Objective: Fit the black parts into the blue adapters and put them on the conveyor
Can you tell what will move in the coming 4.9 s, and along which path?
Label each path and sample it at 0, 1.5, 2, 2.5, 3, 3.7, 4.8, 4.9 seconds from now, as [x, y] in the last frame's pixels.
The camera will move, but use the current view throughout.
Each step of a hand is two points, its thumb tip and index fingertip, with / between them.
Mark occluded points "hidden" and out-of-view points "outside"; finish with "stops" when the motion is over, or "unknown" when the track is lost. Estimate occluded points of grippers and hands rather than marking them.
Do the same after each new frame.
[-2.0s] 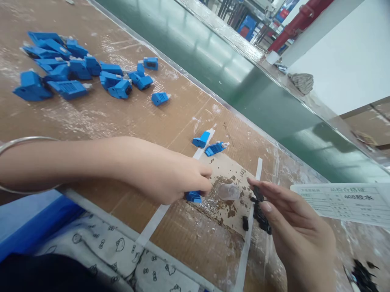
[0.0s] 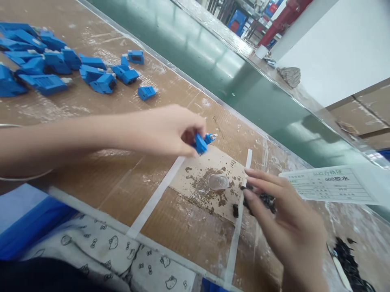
blue adapter: [200, 144] [120, 92] stops
blue adapter: [196, 132] [196, 132] [196, 132] [196, 132] [196, 132] [197, 136] [210, 185] [209, 185]
small black insert: [235, 210] [232, 197] [243, 186] [243, 186] [238, 182] [226, 183] [227, 188] [225, 187]
left hand: [195, 151]/[192, 148] [192, 140]/[200, 138] [191, 141]/[199, 138] [189, 142]/[198, 139] [185, 141]/[198, 139] [196, 138]/[207, 137] [214, 197]/[230, 167] [214, 198]/[230, 168]
right hand: [244, 197]/[241, 185] [233, 199]/[225, 192] [244, 189]/[237, 183] [241, 193]/[240, 182] [240, 188]/[234, 179] [231, 190]/[225, 176] [227, 201]/[234, 193] [226, 201]/[229, 192]

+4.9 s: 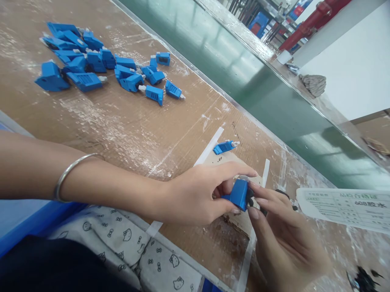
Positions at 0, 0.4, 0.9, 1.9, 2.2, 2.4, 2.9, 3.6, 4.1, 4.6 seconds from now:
blue adapter: [238, 194] [238, 193] [241, 196] [247, 185] [212, 148] [196, 130] [168, 100] stops
blue adapter: [224, 147] [224, 147] [224, 147] [224, 147] [224, 147] [224, 147] [224, 144] [217, 140] [215, 139] [226, 161]
small black insert: hidden hidden hidden hidden hidden hidden hidden hidden [295, 197] [257, 192]
left hand: [237, 207]/[256, 178] [236, 205]/[252, 181] [242, 211]/[254, 178] [246, 195]/[260, 172] [185, 113]/[190, 118] [194, 107]/[190, 106] [222, 151]/[223, 146] [214, 146]/[218, 143] [216, 146]/[220, 145] [236, 165]/[234, 166]
right hand: [246, 210]/[255, 203] [234, 209]/[255, 198] [238, 209]/[257, 196] [245, 210]/[264, 188] [283, 191]/[278, 188] [267, 195]/[260, 194] [267, 195]/[262, 199] [262, 197]/[260, 200] [298, 197]/[289, 193] [259, 201]/[250, 188]

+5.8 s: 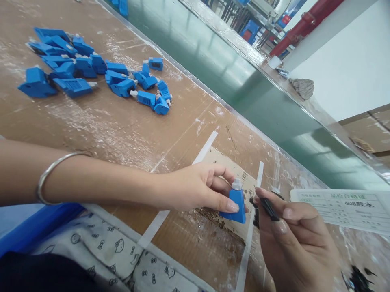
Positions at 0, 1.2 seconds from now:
blue adapter: [234, 204] [224, 172]
small black insert: [269, 209] [240, 198]
left hand: [243, 214]/[239, 192] [232, 175]/[230, 163]
right hand: [271, 215]/[283, 220] [248, 203]/[239, 189]

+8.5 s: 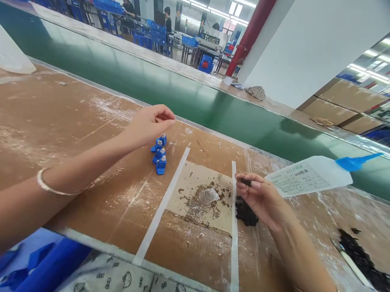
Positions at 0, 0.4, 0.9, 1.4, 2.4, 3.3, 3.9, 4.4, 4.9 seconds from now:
blue adapter: [160, 142] [163, 149] [171, 140] [190, 186] [185, 193] [188, 204] [190, 194] [149, 119] hidden
small black insert: [245, 182] [228, 190] [215, 195] [213, 196] [223, 198] [206, 204] hidden hidden hidden
right hand: [247, 182]/[242, 180] [231, 195]/[223, 184] [221, 199]/[209, 185] [221, 200]/[206, 183] [227, 204]/[227, 190] [211, 212]/[203, 208] [198, 243]/[197, 195] [235, 200]/[243, 181] [238, 178]/[233, 179]

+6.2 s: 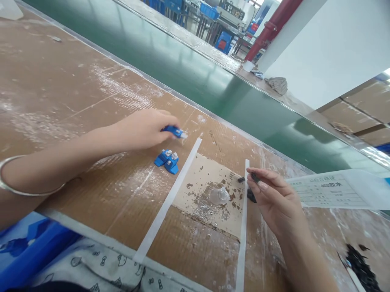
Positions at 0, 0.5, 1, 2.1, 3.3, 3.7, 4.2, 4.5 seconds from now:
blue adapter: [174, 131] [204, 197] [201, 208] [196, 210] hidden [117, 99] stops
small black insert: [255, 178] [231, 197] [228, 197] [223, 204] hidden [118, 101] stops
small black insert: hidden hidden hidden hidden hidden [243, 181] [238, 184] [236, 185]
left hand: [173, 133]/[174, 134] [200, 184]/[212, 195] [194, 193]/[217, 194] [201, 198]/[225, 184] [148, 120]/[151, 128] [174, 155]/[175, 152] unknown
right hand: [258, 181]/[255, 172] [233, 203]/[227, 188] [230, 201]/[224, 186] [220, 223]/[214, 207] [240, 182]/[236, 181] [242, 183]/[238, 180] [243, 189]/[234, 186] [237, 188]/[234, 183]

